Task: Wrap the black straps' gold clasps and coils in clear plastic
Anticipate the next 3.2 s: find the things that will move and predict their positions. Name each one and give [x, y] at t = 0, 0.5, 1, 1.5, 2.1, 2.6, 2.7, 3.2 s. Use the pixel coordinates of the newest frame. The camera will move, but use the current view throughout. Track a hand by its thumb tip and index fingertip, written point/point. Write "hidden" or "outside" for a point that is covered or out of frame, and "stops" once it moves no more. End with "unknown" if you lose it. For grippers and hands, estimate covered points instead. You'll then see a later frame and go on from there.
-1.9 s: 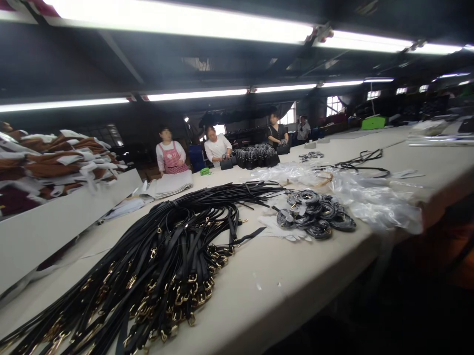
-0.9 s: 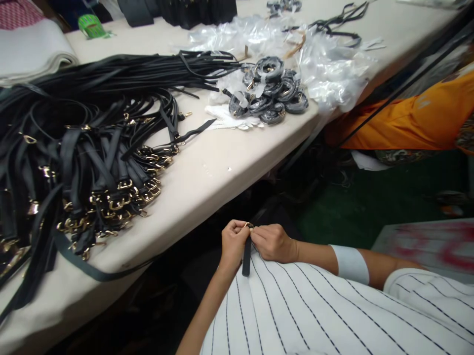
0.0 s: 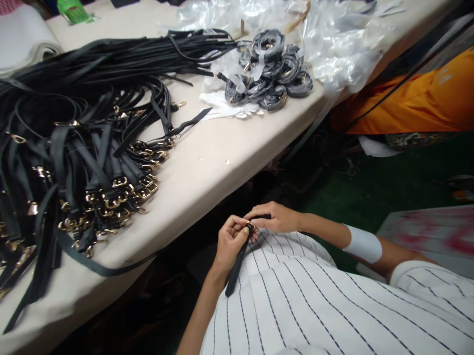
black strap with gold clasps: [245, 243] [252, 246] [248, 251] [250, 251] [244, 258] [235, 238] [238, 231] [238, 226]
left hand: [250, 227]/[245, 226] [259, 248]/[253, 239] [254, 246]/[258, 242] [255, 252]/[252, 249] [246, 258]/[245, 256] [234, 246]/[240, 236] [232, 241]/[237, 232] [239, 235]/[237, 224]
right hand: [253, 224]/[244, 219] [259, 242]/[255, 239] [256, 242]/[253, 239] [255, 251]/[251, 248] [247, 256]/[246, 255] [246, 225]/[249, 232] [249, 222]/[248, 226] [247, 220]/[244, 219]

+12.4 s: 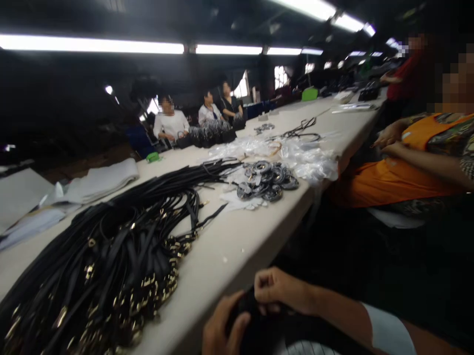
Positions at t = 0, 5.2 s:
black strap with gold clasps: [247, 303] [265, 293]
right hand: [254, 299]/[260, 300] [282, 285]/[268, 293]

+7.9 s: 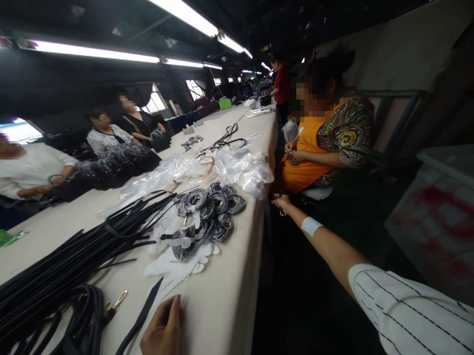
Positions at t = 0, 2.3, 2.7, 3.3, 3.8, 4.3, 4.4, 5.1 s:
black strap with gold clasps: hidden [290, 326] outside outside outside hidden outside outside

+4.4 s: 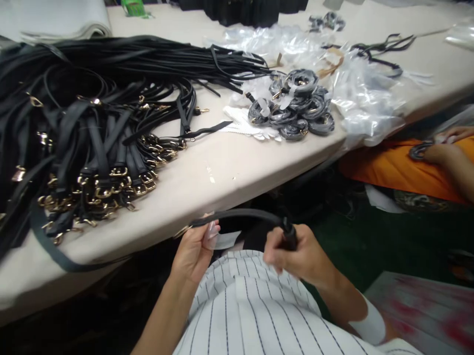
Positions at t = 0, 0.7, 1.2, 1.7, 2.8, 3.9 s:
black strap with gold clasps: [267, 218] [255, 220] [251, 229] [256, 236] [263, 242] [248, 244]
clear plastic sleeve: [220, 238] [234, 228] [223, 232] [222, 231] [225, 223] [226, 222]
left hand: [208, 219]/[211, 216] [231, 226]/[240, 224] [224, 224]/[224, 227] [225, 223]/[223, 219] [223, 216]/[221, 216] [223, 213]/[222, 216]
right hand: [263, 257]/[265, 264] [242, 229]/[246, 240] [256, 239]/[250, 223] [260, 243]/[251, 238] [274, 258]/[259, 249] [261, 258]/[248, 256]

